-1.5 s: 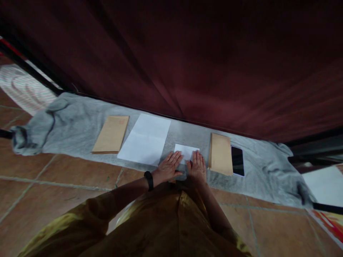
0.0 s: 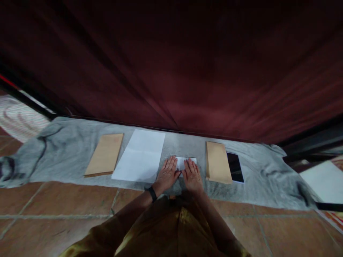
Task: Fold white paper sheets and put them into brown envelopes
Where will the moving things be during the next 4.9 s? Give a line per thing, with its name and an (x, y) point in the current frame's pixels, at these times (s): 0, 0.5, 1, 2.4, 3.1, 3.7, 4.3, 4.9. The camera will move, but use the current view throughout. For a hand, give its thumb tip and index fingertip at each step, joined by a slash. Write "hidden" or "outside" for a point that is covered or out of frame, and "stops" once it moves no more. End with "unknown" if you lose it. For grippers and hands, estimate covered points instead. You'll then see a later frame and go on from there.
left hand: (179, 172)/(177, 160) (177, 174)/(177, 162) (176, 174)/(177, 162) (177, 177)/(177, 166) (176, 191)/(175, 176) (108, 158)/(93, 158) (101, 163)/(90, 164) (92, 158)/(82, 162)
right hand: (185, 172)/(185, 162) (184, 173)/(184, 164) (179, 169)/(178, 161) (181, 170)/(181, 161) (178, 172)/(181, 161) stops

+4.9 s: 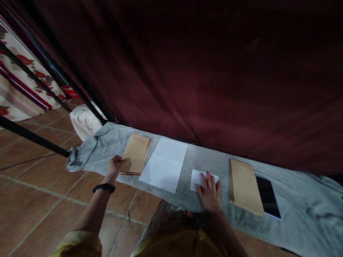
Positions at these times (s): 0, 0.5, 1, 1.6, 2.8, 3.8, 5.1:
brown envelope: (135, 153) (155, 156) (175, 166) (178, 169) (184, 174) (182, 182) (180, 184)
left hand: (129, 157)/(121, 160) (152, 164)/(152, 160) (180, 177)/(178, 173) (182, 178)/(180, 173) (189, 196)/(186, 197) (185, 196)/(192, 173) (184, 198)/(196, 180)
right hand: (199, 186)/(202, 176) (199, 185)/(202, 175) (203, 181)/(203, 173) (193, 181)/(191, 179) (192, 184)/(189, 180) (194, 189)/(192, 183) (193, 184)/(191, 182)

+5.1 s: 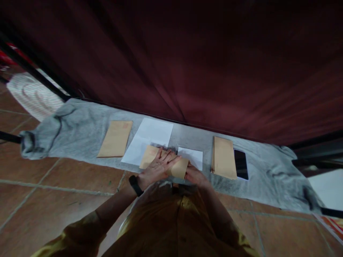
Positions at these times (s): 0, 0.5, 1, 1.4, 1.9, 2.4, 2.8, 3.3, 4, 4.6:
brown envelope: (164, 162) (163, 162) (163, 162) (162, 155) (161, 154) (161, 153) (160, 154) (160, 153) (155, 152) (124, 143)
left hand: (169, 174)/(180, 158) (168, 171)/(181, 159) (167, 174)/(177, 156) (161, 167)/(171, 148) (160, 165)/(169, 146) (160, 165)/(168, 146) (160, 166)/(168, 146) (159, 165)/(168, 146) (154, 165)/(164, 145) (130, 150)/(131, 132)
right hand: (178, 161)/(176, 160) (178, 167)/(176, 163) (177, 166)/(175, 162) (187, 163)/(183, 160) (193, 165)/(189, 158) (192, 166)/(189, 158) (192, 166)/(189, 158) (191, 166)/(188, 158) (185, 161)/(185, 153) (182, 162)/(184, 153)

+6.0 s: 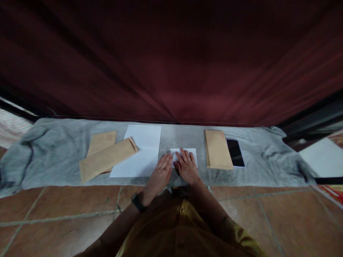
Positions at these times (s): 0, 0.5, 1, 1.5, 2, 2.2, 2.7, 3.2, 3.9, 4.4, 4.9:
left hand: (170, 168)/(172, 157) (175, 164)/(177, 152) (177, 164)/(177, 151) (177, 164)/(178, 153) (178, 167)/(178, 155) (176, 169)/(175, 156) (179, 176)/(180, 162) (180, 181)/(179, 166) (180, 164)/(179, 153) (180, 165)/(177, 153) (169, 162)/(165, 147)
right hand: (177, 163)/(176, 154) (179, 161)/(180, 152) (187, 163)/(193, 152) (181, 164)/(181, 154) (186, 166)/(193, 155) (186, 166)/(193, 155) (187, 165)/(194, 154) (185, 163)/(187, 153) (186, 162)/(188, 153) (195, 157)/(197, 152) (193, 163)/(191, 159)

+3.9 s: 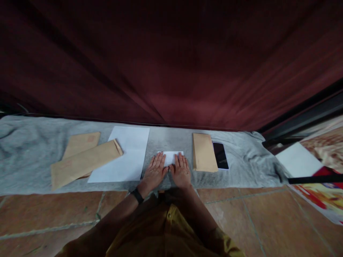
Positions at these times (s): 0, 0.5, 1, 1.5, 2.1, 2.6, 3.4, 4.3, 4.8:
brown envelope: (87, 163) (87, 163) (87, 163) (85, 160) (95, 160) (124, 162) (131, 163) (148, 164) (152, 163)
left hand: (166, 168)/(166, 156) (166, 169)/(164, 156) (155, 165)/(151, 150) (106, 167)/(99, 145) (111, 169)/(105, 143) (136, 171)/(138, 146) (142, 173)/(146, 150) (153, 174)/(160, 151) (157, 174)/(164, 152)
right hand: (172, 165)/(175, 156) (182, 160)/(185, 155) (179, 166)/(178, 163) (179, 167)/(179, 165) (180, 167)/(180, 164) (179, 161)/(178, 160) (180, 164)/(178, 168) (169, 165)/(168, 166) (171, 166)/(172, 165)

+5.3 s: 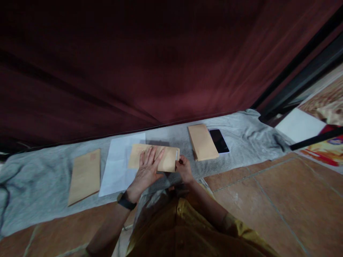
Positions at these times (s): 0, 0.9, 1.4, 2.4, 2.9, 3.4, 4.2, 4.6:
brown envelope: (154, 158) (168, 151) stops
left hand: (162, 171)/(162, 151) (171, 169)/(170, 167) (170, 170)/(168, 168) (176, 185)/(179, 175) (177, 185)/(175, 172) (174, 185)/(175, 171) (171, 184)/(170, 170) (171, 185)/(170, 171)

